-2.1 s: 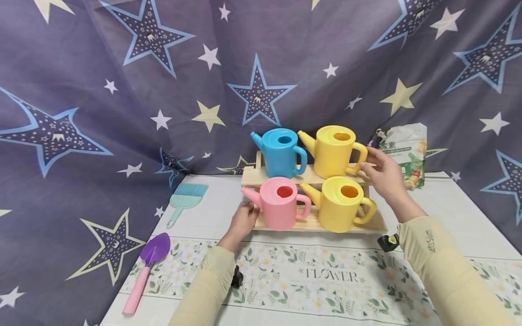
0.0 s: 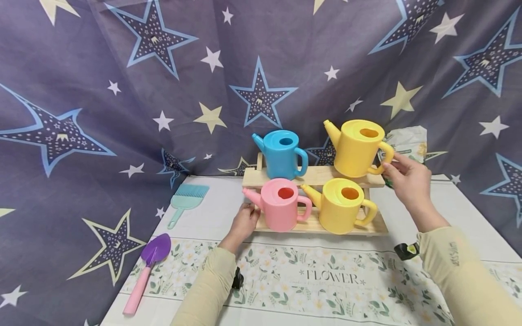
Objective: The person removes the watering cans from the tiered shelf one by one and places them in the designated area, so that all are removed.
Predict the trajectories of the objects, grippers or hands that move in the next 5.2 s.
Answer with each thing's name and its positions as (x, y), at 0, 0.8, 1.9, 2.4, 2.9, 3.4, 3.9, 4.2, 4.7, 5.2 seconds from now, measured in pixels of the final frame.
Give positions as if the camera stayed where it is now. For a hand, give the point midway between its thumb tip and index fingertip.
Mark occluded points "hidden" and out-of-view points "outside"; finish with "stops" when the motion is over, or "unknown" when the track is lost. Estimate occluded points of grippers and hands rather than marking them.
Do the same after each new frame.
yellow watering can: (358, 149) (385, 148) (419, 161) (427, 170) (424, 180) (416, 189) (409, 193) (403, 192) (396, 189) (392, 189)
right hand: (379, 156) (409, 159) (447, 174) (453, 185) (451, 195) (440, 203) (431, 205) (423, 203) (413, 199) (410, 199)

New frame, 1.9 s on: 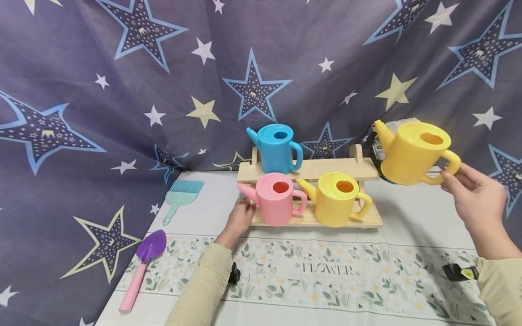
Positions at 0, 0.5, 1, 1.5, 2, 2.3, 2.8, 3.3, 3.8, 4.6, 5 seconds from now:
yellow watering can: (414, 154) (421, 163) (418, 173) (410, 182) (403, 186) (397, 185) (390, 182) (387, 182) stops
right hand: (441, 166) (447, 178) (444, 187) (434, 195) (424, 197) (416, 196) (408, 192) (405, 192) (405, 193) (407, 195) (422, 182)

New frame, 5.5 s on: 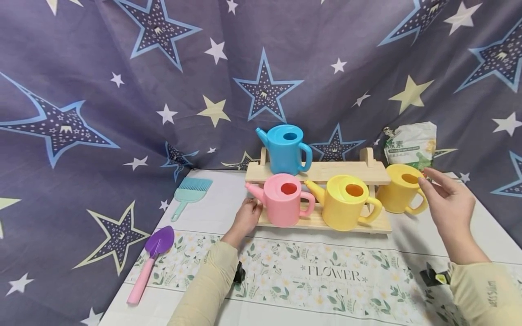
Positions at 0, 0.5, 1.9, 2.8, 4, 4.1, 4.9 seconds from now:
blue watering can: (285, 149) (285, 149) (285, 149) (285, 150) (291, 149) (291, 149) (310, 140)
right hand: (415, 173) (383, 164) (313, 156) (304, 157) (306, 157) (306, 157) (330, 146)

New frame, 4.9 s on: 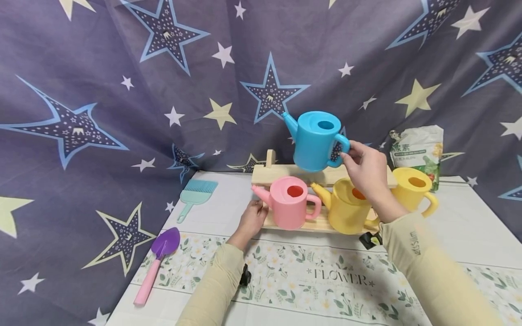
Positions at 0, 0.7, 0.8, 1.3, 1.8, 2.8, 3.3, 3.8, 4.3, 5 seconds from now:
blue watering can: (316, 142) (347, 142) (353, 142) (388, 145) (426, 157) (473, 177) (490, 184) (487, 189) (479, 191) (469, 195)
right hand: (337, 148) (375, 148) (382, 148) (422, 154) (466, 168) (512, 192) outside outside (509, 210) (496, 213)

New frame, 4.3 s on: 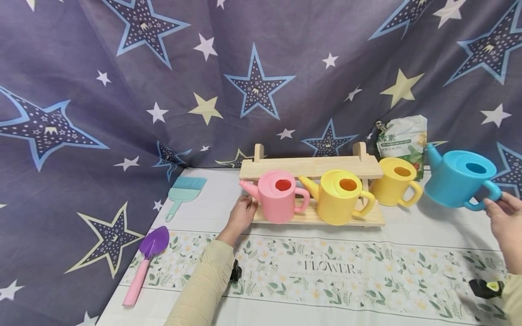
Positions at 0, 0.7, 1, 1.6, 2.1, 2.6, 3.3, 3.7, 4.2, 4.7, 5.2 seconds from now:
blue watering can: (459, 179) (451, 183) (445, 185) (440, 186) stops
right hand: (488, 196) (476, 199) (471, 201) (466, 202) (470, 204) (464, 189) (399, 192) (379, 197) (367, 198) (364, 198) (363, 200)

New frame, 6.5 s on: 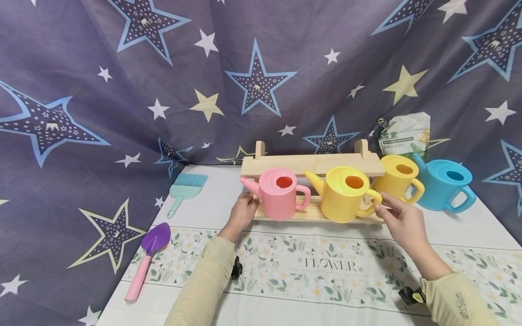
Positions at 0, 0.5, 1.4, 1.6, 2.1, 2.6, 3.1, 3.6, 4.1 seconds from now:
yellow watering can: (344, 195) (354, 194) (381, 197) (389, 197) (411, 199) (425, 205) (428, 210) (424, 213) (418, 218)
right hand: (370, 199) (380, 200) (412, 206) (422, 207) (448, 211) (462, 219) (463, 227) (458, 229) (451, 232)

